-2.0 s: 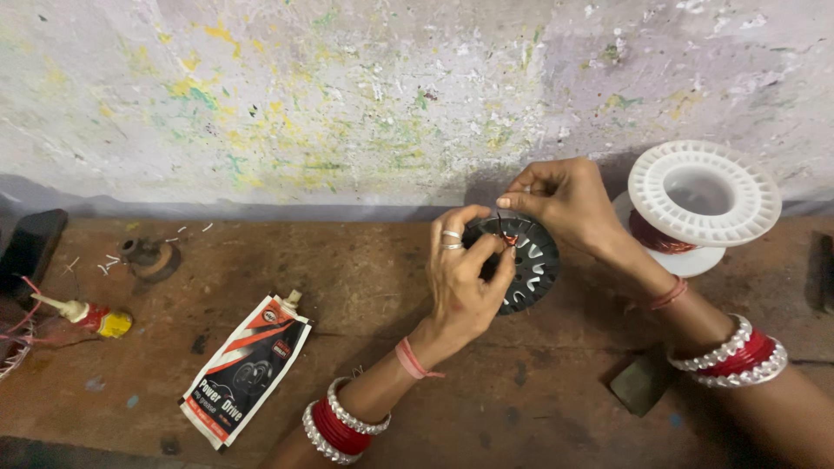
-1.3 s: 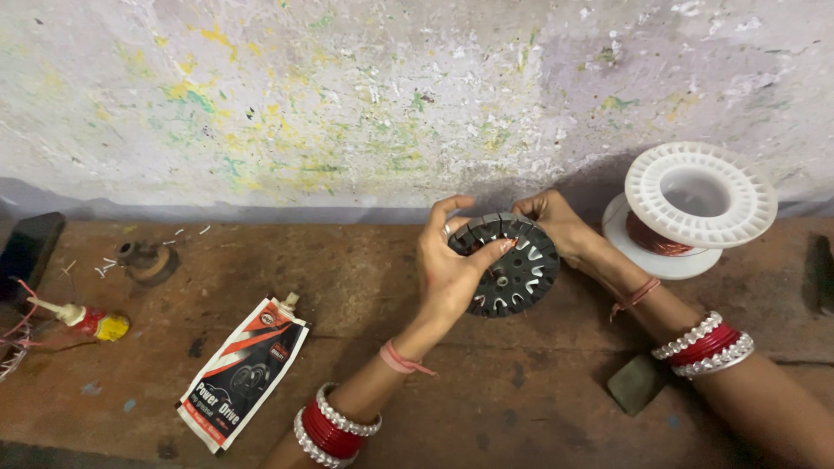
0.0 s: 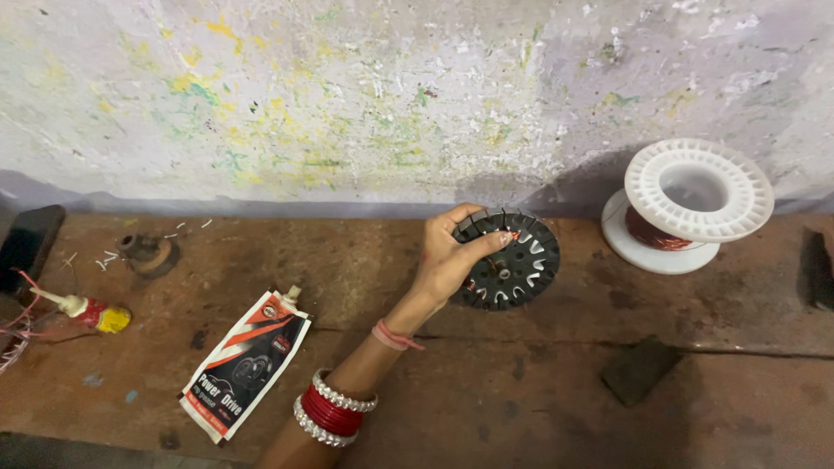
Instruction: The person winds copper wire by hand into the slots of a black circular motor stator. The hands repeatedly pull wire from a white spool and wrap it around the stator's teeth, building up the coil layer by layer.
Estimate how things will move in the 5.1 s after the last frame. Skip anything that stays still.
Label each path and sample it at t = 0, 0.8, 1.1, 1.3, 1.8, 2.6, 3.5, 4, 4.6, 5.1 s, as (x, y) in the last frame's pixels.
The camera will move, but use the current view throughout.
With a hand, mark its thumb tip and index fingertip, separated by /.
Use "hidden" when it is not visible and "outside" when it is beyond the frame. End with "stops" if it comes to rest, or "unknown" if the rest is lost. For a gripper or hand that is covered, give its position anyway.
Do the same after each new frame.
thin copper wire strand: hidden hidden hidden hidden (522, 195) (537, 210) (539, 239) (526, 267) (524, 264) (515, 215)
left hand: (506, 237)/(501, 223) (511, 238)/(507, 225) (509, 238)/(505, 224) (510, 237)/(504, 225) (506, 237)/(502, 224) (510, 235)/(503, 221) (505, 231)/(497, 222) (505, 232)/(496, 223) (493, 237)/(495, 204) (527, 245)/(513, 234)
right hand: (613, 148)/(590, 127) (589, 140)/(575, 123) (579, 144)/(569, 128) (564, 143)/(557, 126) (519, 192)/(528, 215) (555, 206)/(553, 200) (554, 245)/(536, 241) (538, 278)/(529, 277) (543, 272)/(518, 265) (527, 208)/(523, 203)

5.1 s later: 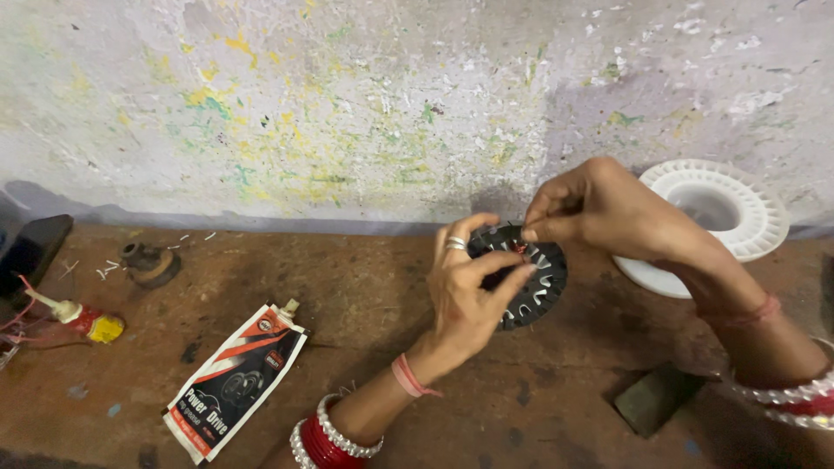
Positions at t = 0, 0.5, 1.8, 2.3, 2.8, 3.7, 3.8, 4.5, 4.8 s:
thin copper wire strand: (521, 240) (505, 217) (502, 230) (527, 223) (542, 218) (541, 280) (541, 283) (528, 288) (549, 211)
left hand: (533, 271)/(519, 259) (510, 266)/(501, 263) (506, 267)/(483, 250) (509, 256)/(500, 222) (499, 259)/(495, 237) (500, 252)/(493, 242) (500, 251)/(494, 244) (493, 255)/(493, 230) (530, 291)/(530, 276)
right hand: (533, 233)/(529, 229) (513, 211)/(511, 204) (504, 248)/(500, 252) (531, 232)/(530, 225) (562, 226)/(559, 218) (569, 287)/(550, 286) (563, 292)/(542, 290) (550, 290)/(529, 289) (570, 209)/(576, 196)

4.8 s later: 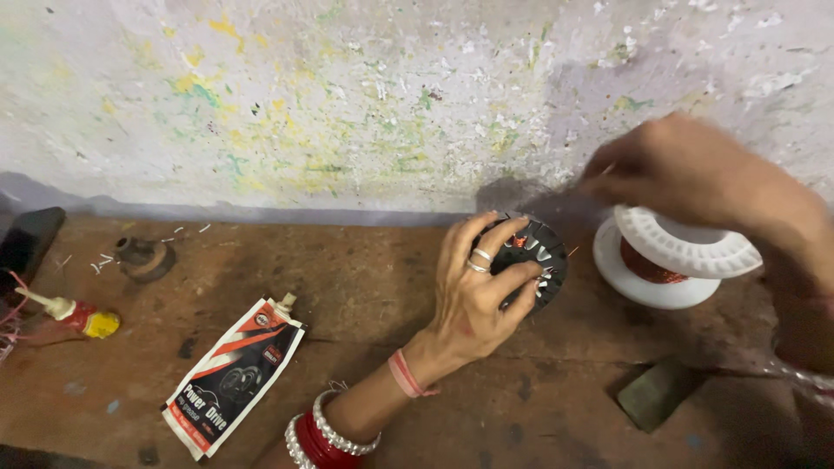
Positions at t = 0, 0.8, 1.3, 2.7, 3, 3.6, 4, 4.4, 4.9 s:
white spool of copper wire: (675, 241) (700, 235) (749, 230) stops
thin copper wire strand: (554, 199) (560, 218) (564, 231) (506, 208) (502, 216) stops
left hand: (533, 285)/(534, 269) (527, 285)/(522, 276) (526, 274)/(522, 268) (519, 266)/(509, 263) (516, 266)/(500, 268) (508, 257)/(484, 203) (510, 260)/(504, 220) stops
right hand: (577, 198)/(583, 184) (649, 198)/(689, 125) (593, 243)/(575, 214) (511, 200)/(517, 195) (509, 211)/(507, 205) (518, 226)/(512, 220) (518, 228)/(513, 223) (513, 238)/(510, 235) (512, 227)/(513, 226)

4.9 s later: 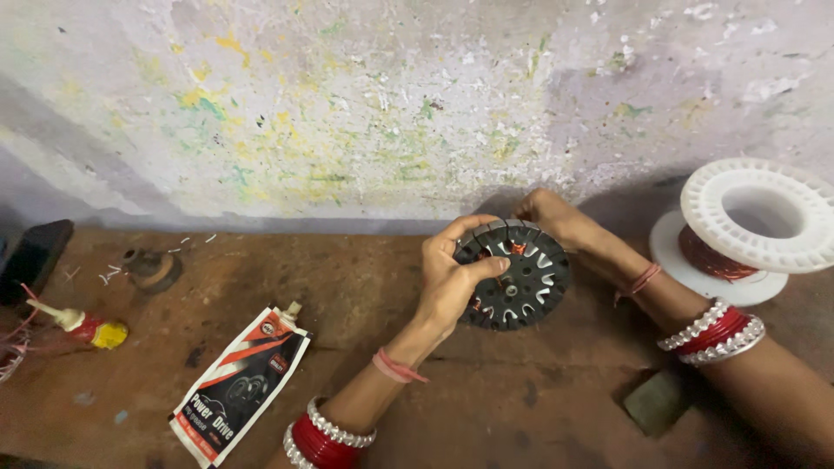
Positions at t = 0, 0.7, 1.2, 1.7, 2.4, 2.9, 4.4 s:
thin copper wire strand: (508, 220) (541, 215) (546, 222) (546, 257) (534, 284) (532, 288) (497, 213)
left hand: (504, 265)/(499, 224) (505, 256)/(499, 228) (502, 256)/(499, 234) (502, 255)/(496, 230) (501, 253)/(495, 229) (494, 259)/(484, 219) (512, 265)/(498, 267)
right hand: (513, 232)/(513, 231) (560, 206)/(566, 201) (554, 225)/(560, 222) (553, 261)/(544, 253) (548, 286)/(528, 285) (550, 290)/(537, 287) (503, 204)/(510, 201)

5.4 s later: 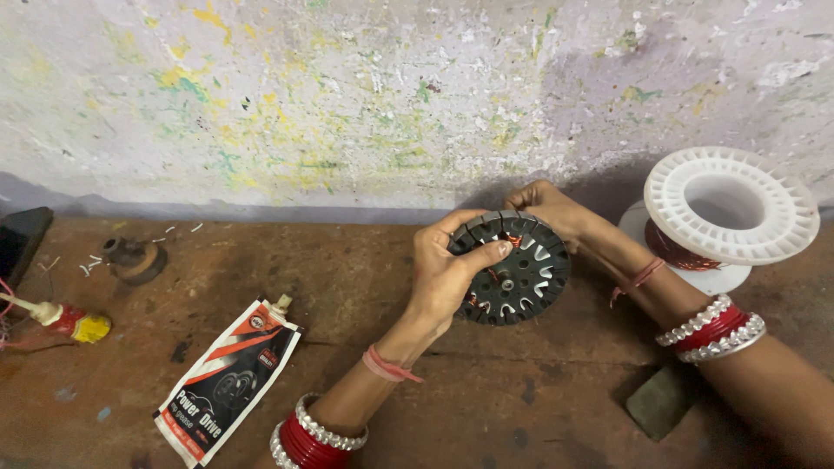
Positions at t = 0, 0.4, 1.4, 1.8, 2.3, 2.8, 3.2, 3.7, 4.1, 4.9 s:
white spool of copper wire: (717, 221) (717, 221) (717, 221) (717, 221) (717, 221) (717, 221) (717, 221) (684, 245) (690, 228) (741, 215)
thin copper wire strand: (504, 211) (505, 209) (541, 213) (537, 238) (531, 264) (517, 275) (530, 252) hidden hidden (544, 266)
left hand: (506, 248)/(500, 220) (503, 245)/(496, 221) (503, 241)/(497, 225) (502, 241)/(495, 223) (502, 241)/(494, 224) (500, 237)/(493, 220) (516, 271)/(522, 255) (538, 291)/(526, 277) (537, 292)/(528, 277) (519, 265)/(503, 269)
right hand: (505, 224)/(515, 228) (505, 223)/(513, 226) (549, 214)/(553, 210) (546, 238)/(536, 229) (540, 266)/(533, 265) (518, 285)/(515, 275) (546, 255)/(538, 257) (632, 221)/(651, 143) (644, 182)/(700, 103) (543, 274)/(528, 275)

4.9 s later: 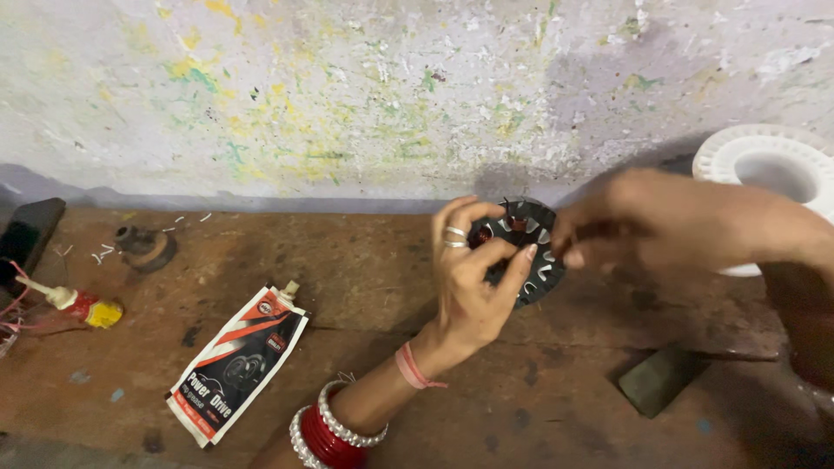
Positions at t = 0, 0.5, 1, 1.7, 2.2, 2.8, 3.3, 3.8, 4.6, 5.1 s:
thin copper wire strand: (555, 254) (507, 190) (511, 187) (506, 198) (510, 200) (516, 196) (518, 199) (553, 177) (556, 205) (540, 257)
left hand: (529, 253)/(512, 257) (517, 242)/(510, 238) (525, 246)/(516, 240) (522, 245)/(507, 243) (507, 236)/(477, 225) (505, 239)/(499, 201) (504, 245)/(500, 205) (504, 240)/(496, 207) stops
right hand: (554, 262)/(538, 263) (514, 179)/(523, 174) (518, 179)/(525, 177) (512, 190)/(515, 188) (518, 206)/(512, 205) (517, 210)/(522, 212) (513, 209)/(523, 211) (567, 167)/(568, 169) (577, 206)/(582, 211) (549, 257)/(546, 260)

